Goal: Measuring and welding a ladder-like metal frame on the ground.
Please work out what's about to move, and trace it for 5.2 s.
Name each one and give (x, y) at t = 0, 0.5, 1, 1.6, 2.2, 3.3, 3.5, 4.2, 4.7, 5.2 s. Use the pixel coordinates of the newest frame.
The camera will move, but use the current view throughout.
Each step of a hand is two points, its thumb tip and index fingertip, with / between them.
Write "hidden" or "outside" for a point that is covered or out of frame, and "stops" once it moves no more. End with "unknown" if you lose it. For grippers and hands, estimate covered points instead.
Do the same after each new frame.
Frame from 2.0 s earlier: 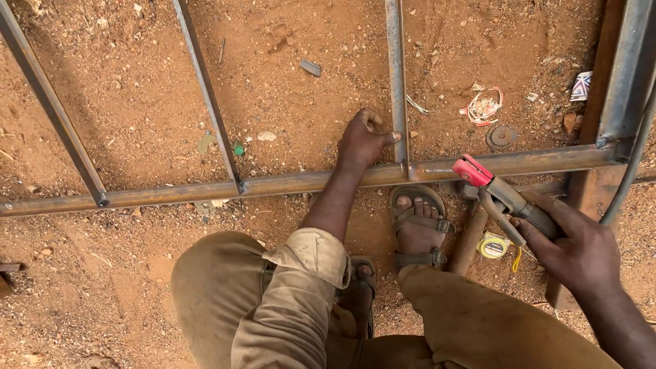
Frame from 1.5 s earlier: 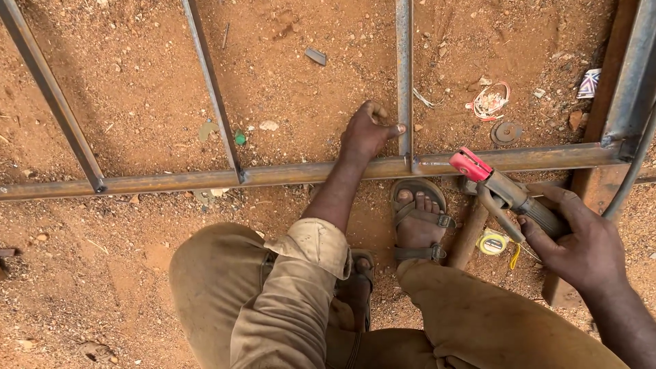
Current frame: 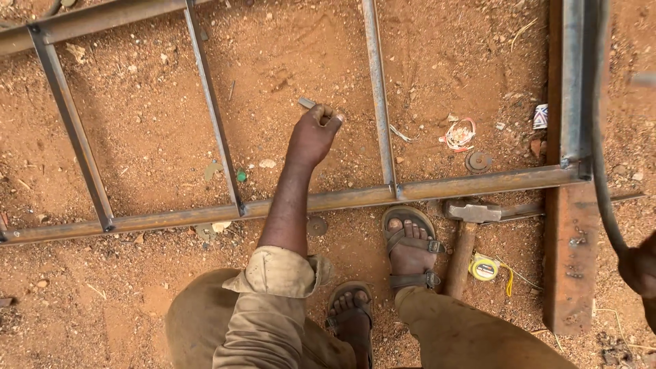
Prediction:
red-tipped welding electrode holder: hidden outside outside (546, 322) (502, 281) (508, 249) (513, 244) (511, 251) (513, 253) (517, 242)
long grey welding cable: hidden outside (289, 189) (435, 61) stops
left hand: (340, 115)/(336, 119) outside (304, 164)/(280, 133) (358, 161)/(361, 120) (295, 163)/(283, 124) (328, 178)/(275, 133) (328, 177)/(276, 132) (329, 177)/(277, 131) (329, 174)/(276, 127) (331, 166)/(278, 117)

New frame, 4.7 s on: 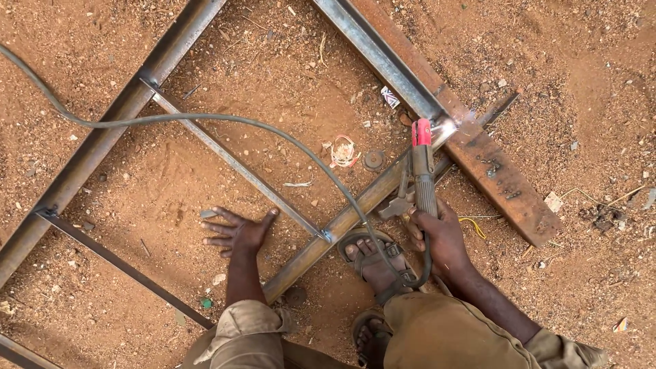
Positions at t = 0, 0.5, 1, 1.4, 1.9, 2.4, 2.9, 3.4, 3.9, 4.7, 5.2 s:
red-tipped welding electrode holder: (422, 168) (415, 159) (408, 150) (407, 149) (406, 149) (406, 146) (406, 143) (404, 143) (409, 139) stops
left hand: (276, 212)/(214, 209) (272, 205)/(208, 201) (268, 214)/(212, 196) (266, 216)/(212, 196) (265, 218)/(210, 196) (264, 218)/(208, 195) (265, 218)/(210, 194) (332, 169)/(338, 171) (394, 166)/(391, 157) (405, 162)/(406, 158) (404, 161)/(398, 156)
right hand: (413, 212)/(409, 200) (402, 198)/(401, 185) (396, 189)/(398, 178) (394, 188)/(397, 177) (391, 187)/(395, 177) (393, 182)/(394, 173) (394, 179)/(394, 169) (390, 181)/(391, 170) (402, 181)/(402, 166) (405, 179)/(405, 161) (406, 177)/(406, 157)

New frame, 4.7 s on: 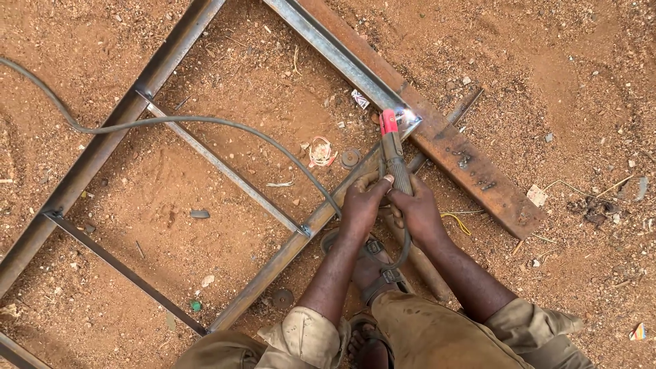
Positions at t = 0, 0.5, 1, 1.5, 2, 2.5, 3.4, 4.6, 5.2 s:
red-tipped welding electrode holder: (394, 154) (393, 152) (391, 157) (393, 156) (388, 155) (388, 156) (384, 157) (380, 154) (374, 151)
left hand: (389, 178)/(391, 175) (388, 178)/(384, 174) (396, 186)/(387, 181) (395, 183)/(388, 181) (389, 182)/(385, 180) (388, 183)/(385, 183) (384, 182)/(381, 183) (377, 174)/(380, 177) (369, 171)/(370, 168)
right hand: (391, 195)/(391, 178) (391, 193)/(392, 174) (397, 203)/(397, 179) (399, 197)/(398, 183) (393, 195)/(390, 183) (390, 196)/(390, 185) (388, 196)/(385, 186) (382, 194)/(387, 177) (377, 182)/(376, 175)

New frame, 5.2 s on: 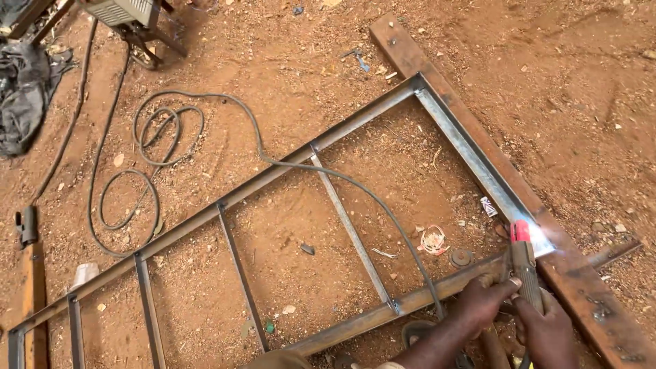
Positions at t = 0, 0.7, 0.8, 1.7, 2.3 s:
left hand: (513, 280)/(512, 280) (520, 296)/(507, 292) (517, 288)/(514, 287) (524, 285)/(516, 287) (527, 285)/(518, 284)

